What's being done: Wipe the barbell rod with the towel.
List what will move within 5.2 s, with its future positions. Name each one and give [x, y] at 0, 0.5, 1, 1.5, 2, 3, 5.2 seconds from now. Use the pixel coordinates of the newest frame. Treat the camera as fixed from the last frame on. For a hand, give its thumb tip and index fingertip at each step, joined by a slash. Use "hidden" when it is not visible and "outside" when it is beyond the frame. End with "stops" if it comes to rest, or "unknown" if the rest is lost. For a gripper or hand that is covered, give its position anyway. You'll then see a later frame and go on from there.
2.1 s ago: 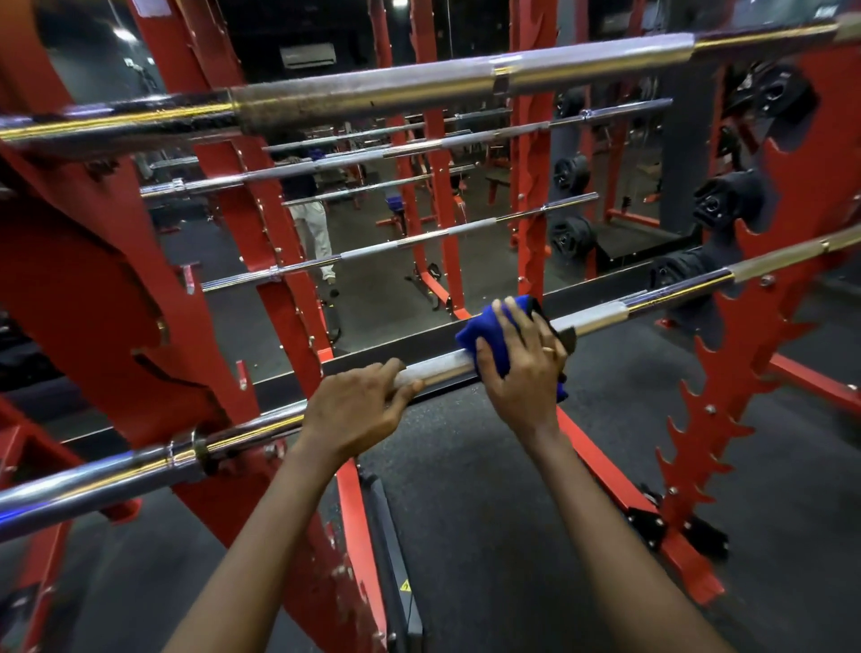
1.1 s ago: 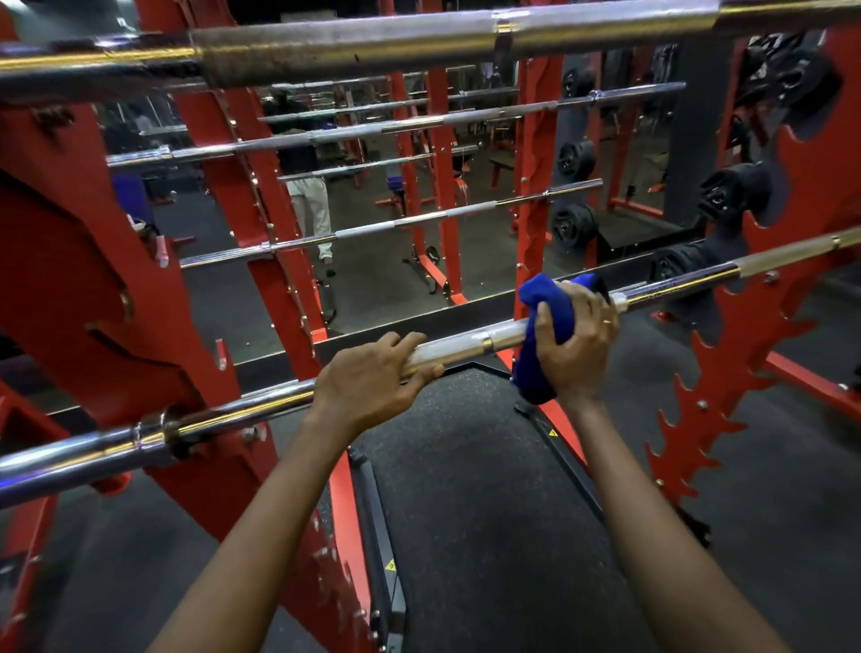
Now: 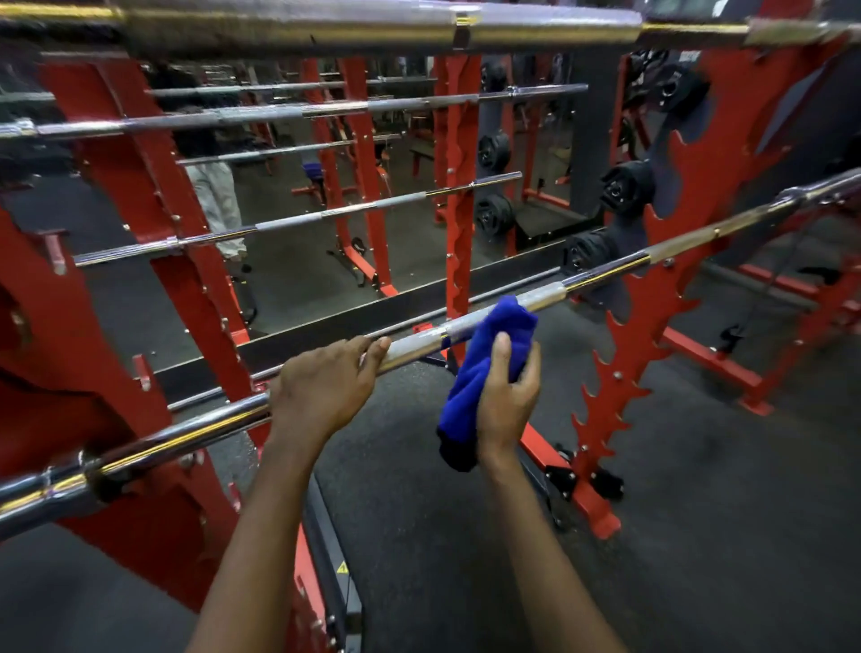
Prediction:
blue towel with black trim: [482, 377] [498, 323] [509, 319] [503, 319] [537, 308] [543, 303] hidden
left hand: [384, 340]/[369, 356] [379, 363]/[380, 339] [383, 374]/[390, 331] [419, 388]/[403, 333] [460, 349]/[434, 319] [468, 323]/[444, 315] [526, 328]/[518, 287]
right hand: [505, 338]/[502, 331] [479, 299]/[496, 283] [495, 296]/[512, 282] [486, 303]/[503, 283] [527, 293]/[557, 283] [522, 302]/[536, 278] unknown

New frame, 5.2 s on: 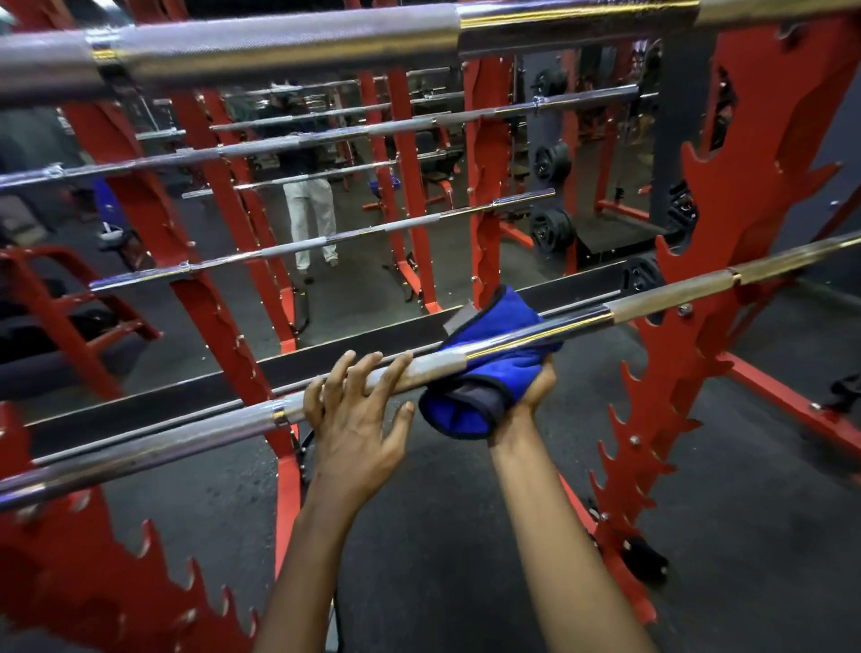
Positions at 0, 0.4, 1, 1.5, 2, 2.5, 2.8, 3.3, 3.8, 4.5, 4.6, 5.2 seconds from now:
blue towel with black trim: hidden [552, 378] [565, 339] [565, 351] [518, 391] [568, 331] [602, 324] [631, 311] [646, 327] [656, 339] [660, 324] [711, 293]
left hand: [407, 404]/[402, 352] [409, 378]/[400, 345] [461, 362]/[452, 341] [460, 361]/[452, 339] [460, 357]/[452, 331] [461, 362]/[453, 333] [468, 373]/[452, 341] [518, 351]/[522, 306] [516, 352]/[523, 307] [541, 327]/[523, 331] [564, 318]/[541, 329] [606, 318]/[598, 291]

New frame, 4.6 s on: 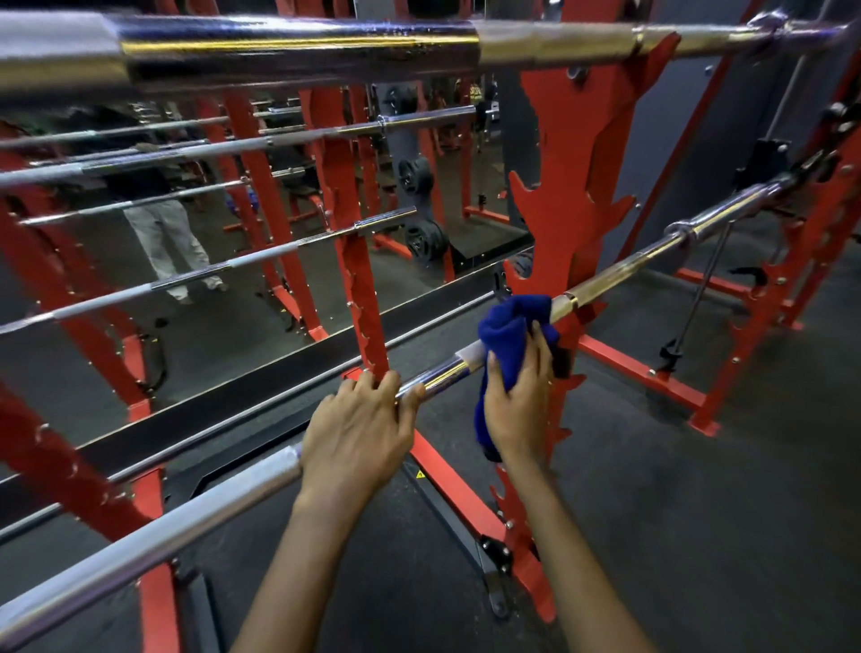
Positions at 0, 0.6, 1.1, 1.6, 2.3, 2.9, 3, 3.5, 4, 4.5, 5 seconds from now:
blue towel with black trim: [514, 364] [555, 320] [558, 318] [538, 355] [597, 305] [613, 295] [624, 294] [635, 286] [624, 285] [636, 280] [645, 275]
left hand: [412, 384]/[394, 394] [460, 372]/[448, 340] [461, 376]/[476, 326] [493, 364]/[480, 328] [550, 320]/[533, 290] [531, 345]/[550, 298] [538, 348]/[550, 300] [556, 354]/[548, 303] [578, 335]/[562, 290] [604, 321]/[572, 286] [623, 313]/[595, 276]
right hand: [489, 356]/[514, 329] [540, 301]/[555, 286] [545, 296]/[564, 282] [577, 323]/[559, 311] [581, 288]/[593, 273] [613, 280]/[614, 253] [630, 271]/[626, 249] [633, 254]/[629, 244] [622, 251]/[621, 247] [637, 240]/[634, 242] [657, 247]/[671, 241]

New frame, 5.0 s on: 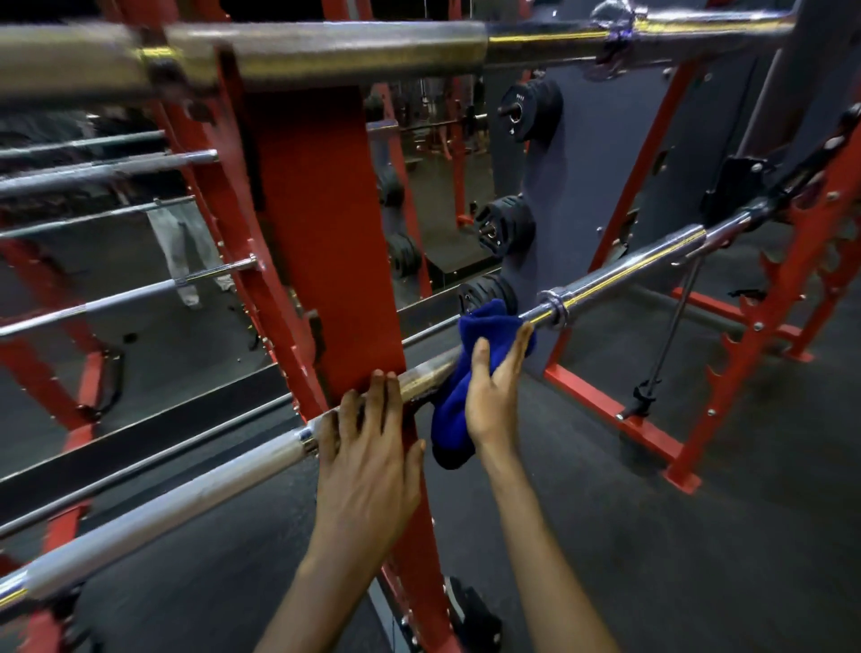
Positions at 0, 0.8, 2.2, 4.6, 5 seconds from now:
blue towel with black trim: [476, 374] [512, 374] [589, 317] [576, 350] [613, 285]
left hand: [411, 446]/[378, 387] [454, 412]/[412, 357] [506, 348]/[486, 316] [527, 327]/[500, 311] [576, 313]/[536, 290]
right hand: [481, 340]/[524, 322] [543, 318]/[537, 331] [552, 297]/[560, 261] [580, 345]/[585, 328] [602, 265]/[636, 251]

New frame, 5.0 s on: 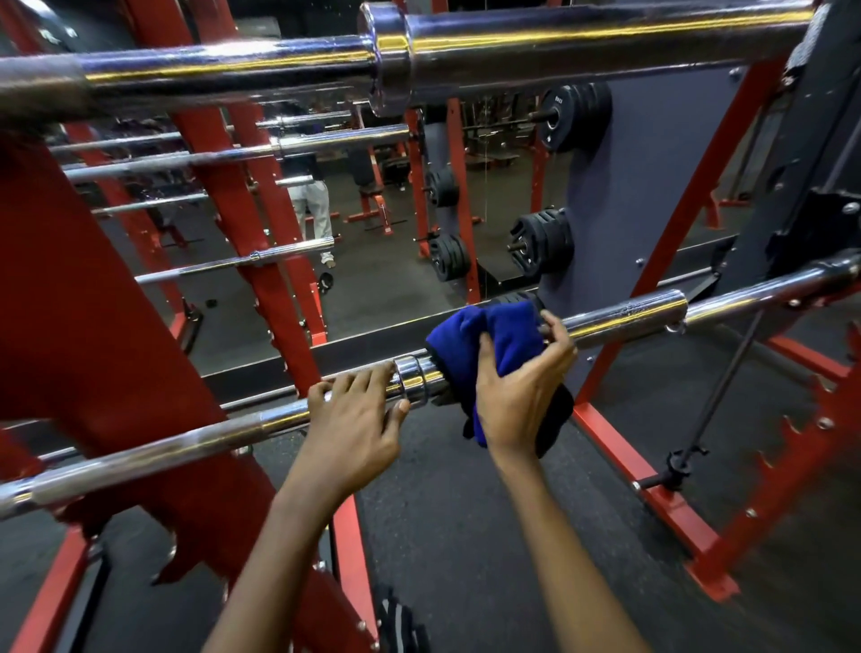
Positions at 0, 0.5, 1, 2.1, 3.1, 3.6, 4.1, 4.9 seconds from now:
blue towel with black trim: [495, 364] [519, 369] [498, 366] [518, 387] [574, 344] [535, 358] [437, 407] [568, 338]
left hand: [403, 398]/[393, 354] [404, 402]/[390, 347] [405, 400]/[396, 348] [397, 394]/[393, 349] [407, 396]/[396, 354] [424, 363]/[417, 343] [418, 365]/[411, 339] [471, 377]/[453, 339]
right hand: [482, 336]/[538, 323] [498, 339]/[517, 306] [476, 351]/[506, 320] [493, 385]/[530, 353] [545, 311]/[557, 286] [529, 346]/[576, 345] [485, 371]/[439, 364] [544, 333]/[564, 298]

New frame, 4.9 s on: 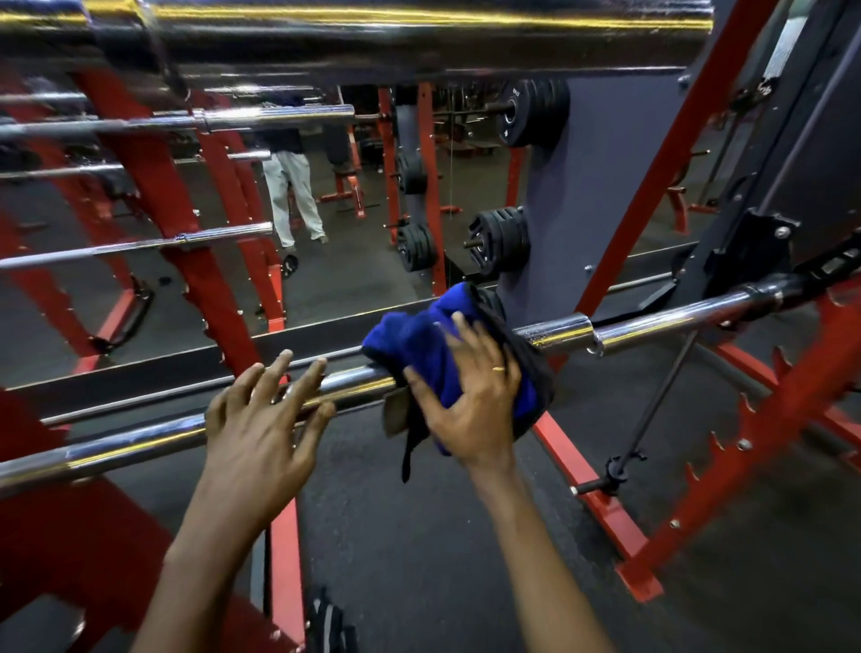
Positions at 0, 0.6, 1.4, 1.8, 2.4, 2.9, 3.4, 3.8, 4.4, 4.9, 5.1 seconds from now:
blue towel with black trim: [455, 366] [517, 354] hidden hidden [385, 414] [498, 359] [393, 394] [533, 344] [516, 352] [412, 389] [497, 360]
left hand: [332, 410]/[327, 363] [404, 389]/[399, 346] unknown
right hand: [427, 361]/[458, 321] [481, 339]/[503, 317] unknown

